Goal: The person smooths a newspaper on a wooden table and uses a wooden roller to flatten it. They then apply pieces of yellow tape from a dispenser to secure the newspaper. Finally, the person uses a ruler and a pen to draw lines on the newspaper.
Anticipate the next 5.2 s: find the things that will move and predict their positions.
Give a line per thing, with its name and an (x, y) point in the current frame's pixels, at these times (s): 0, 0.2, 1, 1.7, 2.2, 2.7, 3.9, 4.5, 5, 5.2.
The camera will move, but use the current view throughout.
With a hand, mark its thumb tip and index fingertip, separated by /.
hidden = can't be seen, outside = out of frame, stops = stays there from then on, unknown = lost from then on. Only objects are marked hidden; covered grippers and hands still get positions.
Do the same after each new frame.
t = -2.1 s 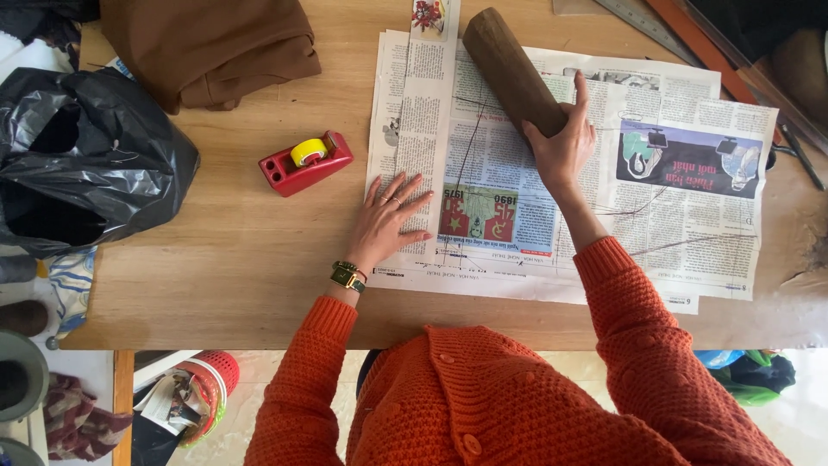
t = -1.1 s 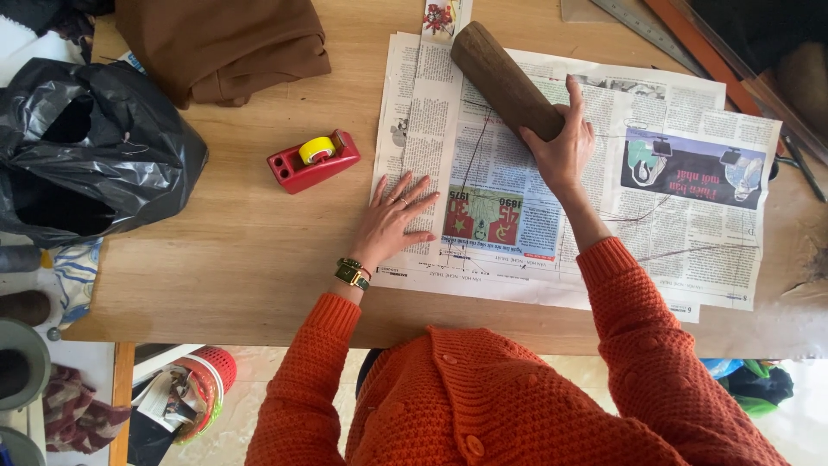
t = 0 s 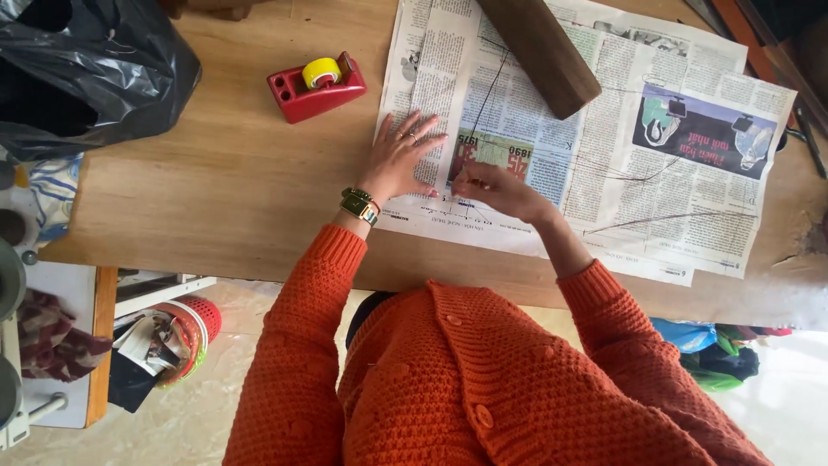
left hand: (436, 196)/(448, 136) (437, 197)/(447, 136) (437, 196)/(447, 138) (435, 197)/(447, 138) (435, 199)/(446, 139) (431, 192)/(446, 136) (321, 96)/(308, 83) (335, 109)/(298, 57) (322, 100)/(301, 88) (322, 109)/(301, 77)
right hand: (448, 190)/(448, 193) (446, 194)/(448, 192) (445, 176)/(450, 161) (443, 181)/(455, 155) (453, 150)/(468, 123) (429, 215)/(454, 147) (330, 67)/(338, 70) (342, 62)/(342, 64) (333, 71)/(335, 72) (336, 76)/(341, 75)

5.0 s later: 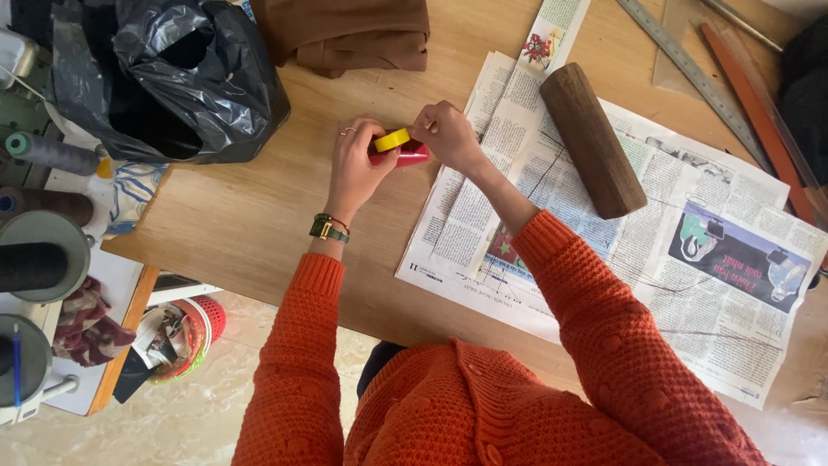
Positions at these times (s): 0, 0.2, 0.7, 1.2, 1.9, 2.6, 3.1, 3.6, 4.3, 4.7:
left hand: (398, 154)/(383, 141) (396, 162)/(385, 132) (406, 155)/(397, 127) (404, 165)/(399, 115) (401, 158)/(401, 125) (384, 150)/(392, 130) (400, 146)/(406, 131) (397, 151)/(407, 131) (398, 156)/(404, 118) (398, 151)/(405, 116)
right hand: (412, 130)/(413, 131) (412, 133)/(417, 134) (419, 132)/(420, 134) (411, 136)/(417, 139) (413, 134)/(417, 136) (412, 134)/(416, 134) (410, 136)/(415, 137) (415, 131)/(420, 133) (452, 120)/(448, 123) (430, 157)/(428, 160)

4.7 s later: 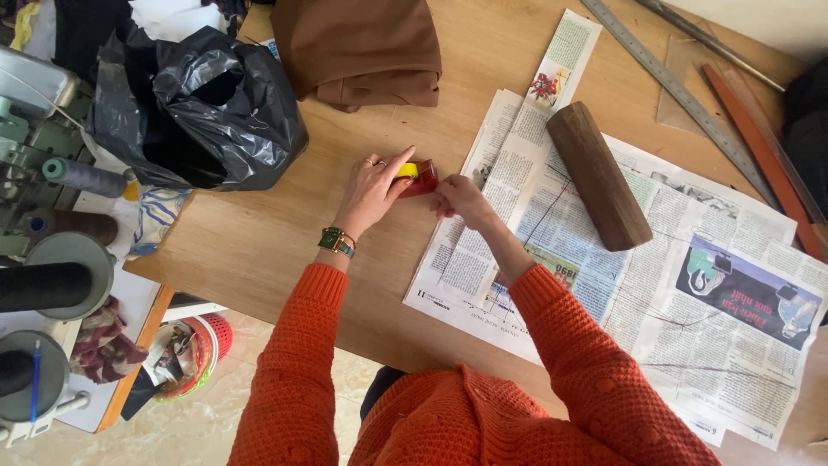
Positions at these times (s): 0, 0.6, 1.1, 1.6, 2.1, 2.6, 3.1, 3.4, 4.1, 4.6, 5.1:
red tape dispenser with yellow roll: (405, 180) (403, 176) (386, 169) (386, 170) (382, 166) (382, 169) (382, 172) (382, 167) stops
piece of clear tape: hidden hidden (431, 148) (428, 172) (432, 160) (425, 157) (418, 174) (442, 195) (530, 251) (512, 236) (512, 236)
left hand: (407, 182)/(414, 150) (405, 178)/(412, 155) (386, 169)/(389, 152) (387, 169)/(389, 151) (385, 166)/(389, 145) (383, 172)/(405, 150) (384, 173)/(405, 158) (381, 170)/(403, 152) (496, 282)/(502, 264) (496, 283)/(505, 255) (504, 283)/(504, 252)
right hand: (437, 186)/(436, 190) (444, 187)/(440, 184) (448, 138)/(451, 144) (437, 178)/(440, 184) (449, 161)/(453, 166) (436, 154)/(445, 158) (419, 185)/(428, 184) (442, 190)/(445, 191) (537, 251)/(537, 247) (509, 223)/(514, 218) (507, 227)/(516, 216)

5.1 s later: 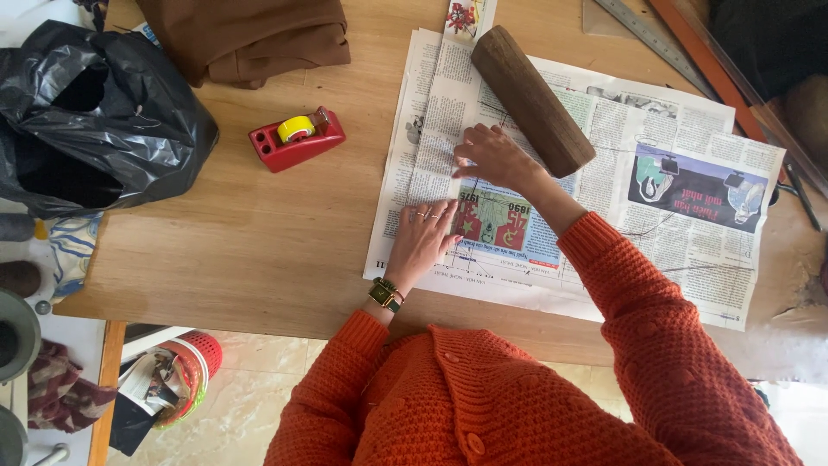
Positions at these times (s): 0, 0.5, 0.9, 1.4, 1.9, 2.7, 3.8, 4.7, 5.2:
piece of clear tape: hidden hidden hidden hidden hidden (341, 128) (332, 112) (344, 138) (347, 146)
left hand: (459, 234)/(453, 203) (455, 233)/(453, 204) (453, 232)/(453, 202) (460, 223)/(453, 199) (309, 156)/(291, 125) (307, 159)/(288, 125) (306, 155)/(287, 128) (309, 154)/(317, 124) (309, 154)/(317, 125)
right hand: (452, 177)/(459, 163) (454, 187)/(474, 149) (470, 143)/(485, 133) (355, 137)/(347, 115) (309, 127)/(317, 124) (337, 131)/(341, 136) (342, 102)/(346, 105) (342, 139)/(347, 136) (346, 149)/(354, 152)

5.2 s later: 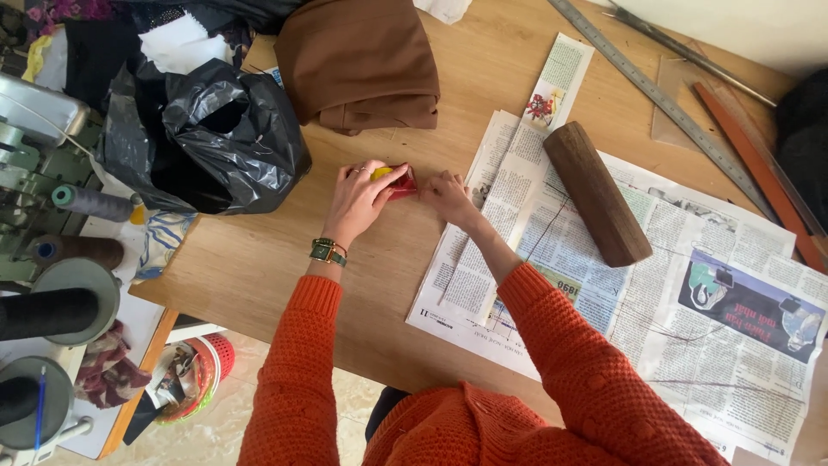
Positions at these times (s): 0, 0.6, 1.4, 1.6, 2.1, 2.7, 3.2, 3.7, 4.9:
dark wooden block: (598, 194) (606, 186) (583, 153) (562, 171) (612, 127) (678, 193) (676, 213) (669, 216) (669, 216)
piece of clear tape: (420, 190) hidden hidden hidden hidden hidden hidden (598, 215) (521, 200)
left hand: (390, 191)/(405, 169) (426, 198)/(424, 158) (520, 257)/(527, 226) (524, 255)/(530, 218) (520, 262)/(530, 214) (523, 218)/(539, 185) (522, 226)/(531, 199) (523, 247)/(523, 215) (525, 248)/(533, 212)
right hand: (420, 193)/(425, 197) (559, 185)/(601, 141) (567, 180)/(594, 121) (546, 195)/(565, 141) (591, 149)/(634, 91) (653, 207)/(700, 163) (649, 226)/(684, 194) (593, 210)/(600, 204) (516, 198)/(528, 189)

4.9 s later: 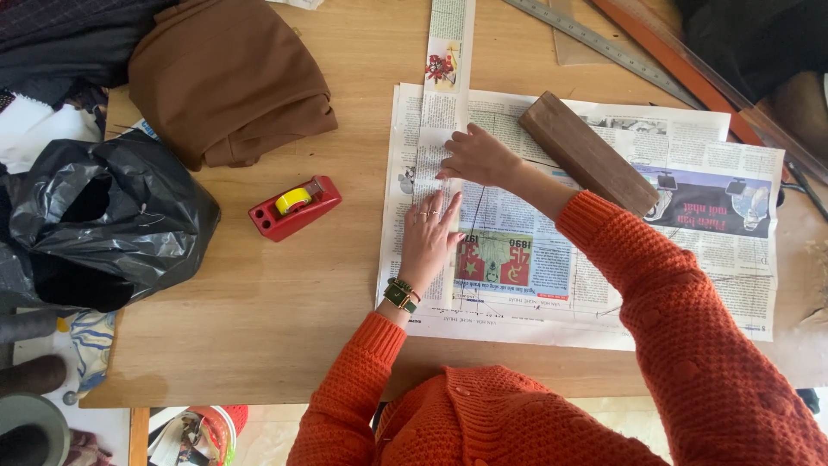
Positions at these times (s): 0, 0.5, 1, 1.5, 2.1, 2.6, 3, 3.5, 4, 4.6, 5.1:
piece of clear tape: hidden hidden hidden hidden hidden hidden (332, 170) (335, 187) (336, 191) (339, 206) (481, 125)
left hand: (463, 229)/(459, 192) (462, 230)/(459, 194) (460, 231)/(458, 194) (458, 230)/(458, 193) (334, 202)/(294, 172) (315, 213)/(287, 185) (312, 212)/(285, 183) (303, 209)/(298, 186) (305, 206)/(304, 183) (304, 207)/(303, 184) (420, 200)/(419, 192)
right hand: (439, 181)/(451, 165) (437, 171)/(454, 158) (452, 183)/(460, 126) (465, 145)/(487, 122) (323, 176)/(315, 171) (307, 186)/(313, 181) (341, 157)/(348, 158) (336, 192)/(343, 189) (338, 195)/(346, 194) (343, 201)/(347, 202) (479, 120)/(484, 113)

